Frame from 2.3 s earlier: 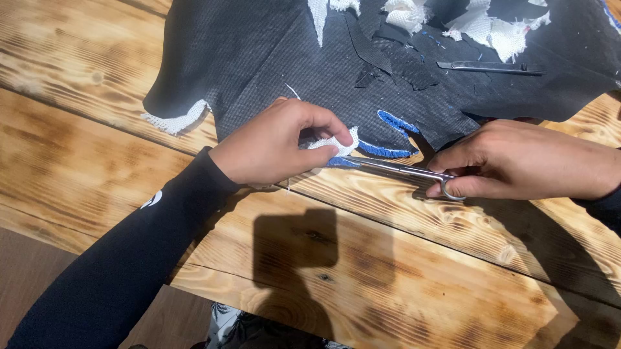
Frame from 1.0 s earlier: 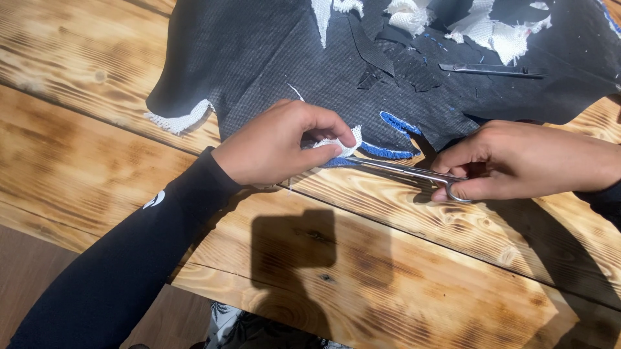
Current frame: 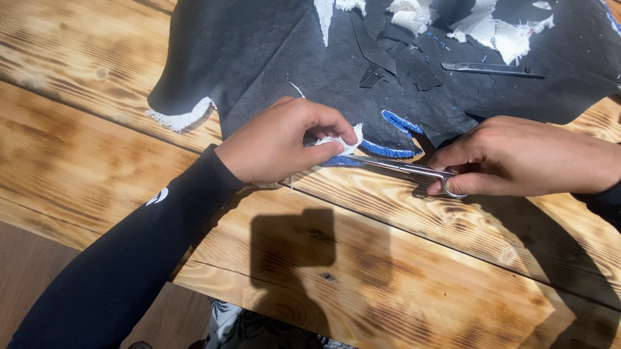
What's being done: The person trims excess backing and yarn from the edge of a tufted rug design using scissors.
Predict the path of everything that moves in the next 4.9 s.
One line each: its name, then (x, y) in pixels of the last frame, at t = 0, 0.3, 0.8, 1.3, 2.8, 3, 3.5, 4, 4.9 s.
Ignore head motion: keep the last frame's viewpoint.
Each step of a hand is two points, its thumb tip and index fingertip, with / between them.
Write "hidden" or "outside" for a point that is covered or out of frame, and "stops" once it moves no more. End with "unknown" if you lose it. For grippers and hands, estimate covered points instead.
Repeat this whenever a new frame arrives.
right hand: (445, 199)/(427, 183) (442, 201)/(423, 192) (448, 195)/(427, 189) (447, 201)/(431, 191) (455, 194)/(435, 183) (455, 197)/(448, 189) (458, 194)/(438, 187) (457, 194)/(439, 188) (460, 192)/(446, 182)

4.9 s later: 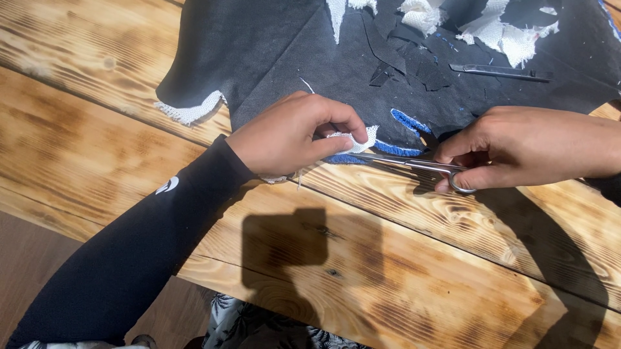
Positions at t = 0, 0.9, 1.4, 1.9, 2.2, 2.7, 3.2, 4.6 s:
right hand: (457, 191)/(443, 182) (452, 194)/(441, 188) (451, 195)/(441, 191) (448, 198)/(438, 194) (451, 196)/(446, 190) stops

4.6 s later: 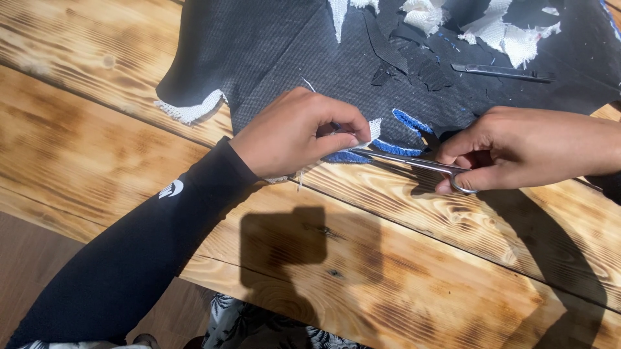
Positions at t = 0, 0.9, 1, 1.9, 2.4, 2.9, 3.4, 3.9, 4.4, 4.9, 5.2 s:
left hand: (356, 142)/(366, 136) (357, 142)/(366, 136) (356, 142)/(365, 137) (357, 142)/(367, 137) (354, 162)/(371, 119) (350, 146)/(373, 114) stops
right hand: (453, 194)/(446, 187) (451, 195)/(444, 188) (451, 196)/(440, 188) (448, 199)/(444, 190) (449, 199)/(443, 193) (448, 198)/(439, 191) (451, 200)/(441, 192) (447, 200)/(431, 189) (451, 196)/(441, 186) (447, 199)/(451, 195) (455, 194)/(440, 189)

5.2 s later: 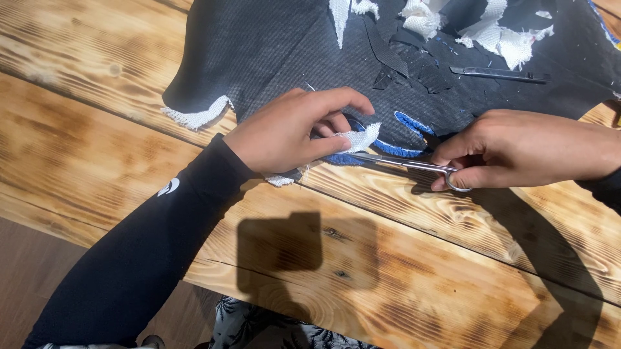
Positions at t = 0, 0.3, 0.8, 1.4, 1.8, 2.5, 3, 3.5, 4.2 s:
right hand: (451, 191)/(436, 186) (452, 192)/(462, 190) (448, 193)/(435, 181) (445, 199)/(443, 195) (451, 190)/(445, 180) (452, 189)/(445, 183) (454, 192)/(453, 186) (450, 197)/(450, 191) (453, 191)/(440, 178)

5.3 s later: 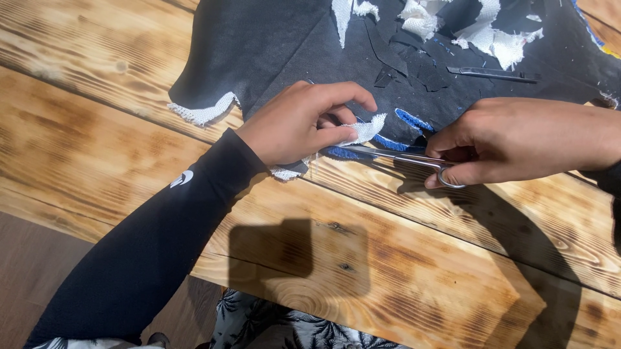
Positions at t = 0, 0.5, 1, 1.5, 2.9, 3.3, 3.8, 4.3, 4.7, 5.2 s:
metal scissors: (397, 157) (397, 156) (395, 156) (396, 158) (389, 157) (389, 159) (391, 156) (386, 156) stops
white mesh backing strip: (364, 131) (364, 130) (366, 129) (366, 128) (364, 124) (363, 122) (365, 121) (362, 119) stops
left hand: (357, 136)/(372, 108) (356, 135)/(373, 106) (358, 133)/(374, 106) (358, 132)/(372, 106) (359, 129)/(372, 101) (358, 127)/(370, 100) (359, 124)/(371, 99) (357, 123)/(369, 99) stops
right hand: (444, 189)/(439, 182) (447, 183)/(439, 166) (446, 186)/(450, 172) (446, 192)/(447, 178) (431, 188)/(425, 173) (433, 192)/(425, 178) (440, 186)/(438, 176) (430, 188)/(421, 174) (426, 191)/(423, 179) (428, 186)/(418, 175)

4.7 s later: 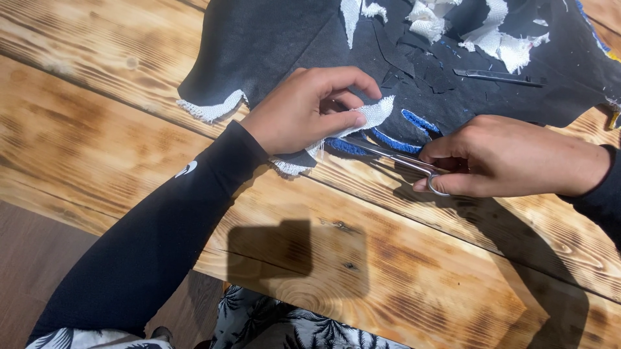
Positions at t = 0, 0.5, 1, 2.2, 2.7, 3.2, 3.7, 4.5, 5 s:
metal scissors: (388, 155) (388, 154) (388, 155) (381, 153) (382, 153) (375, 151) (375, 156) (374, 147) (377, 148)
white mesh backing strip: (370, 115) (368, 114) (369, 112) (366, 110) (363, 108) (363, 106) (356, 117) stops
left hand: (364, 119)/(376, 97) (363, 117)/(375, 95) (364, 114)/(375, 92) (363, 111)/(374, 89) (362, 109)/(371, 87) (361, 109)/(371, 86) (346, 121)/(363, 69) (317, 119)/(320, 116) (326, 116)/(325, 115)
right hand: (430, 190)/(427, 178) (432, 185)/(422, 174) (427, 192)/(429, 180) (420, 190)/(420, 173) (420, 190)/(416, 175) (412, 190)/(412, 171) (409, 192)/(412, 176) (409, 190)/(410, 165) (416, 187)/(419, 176)

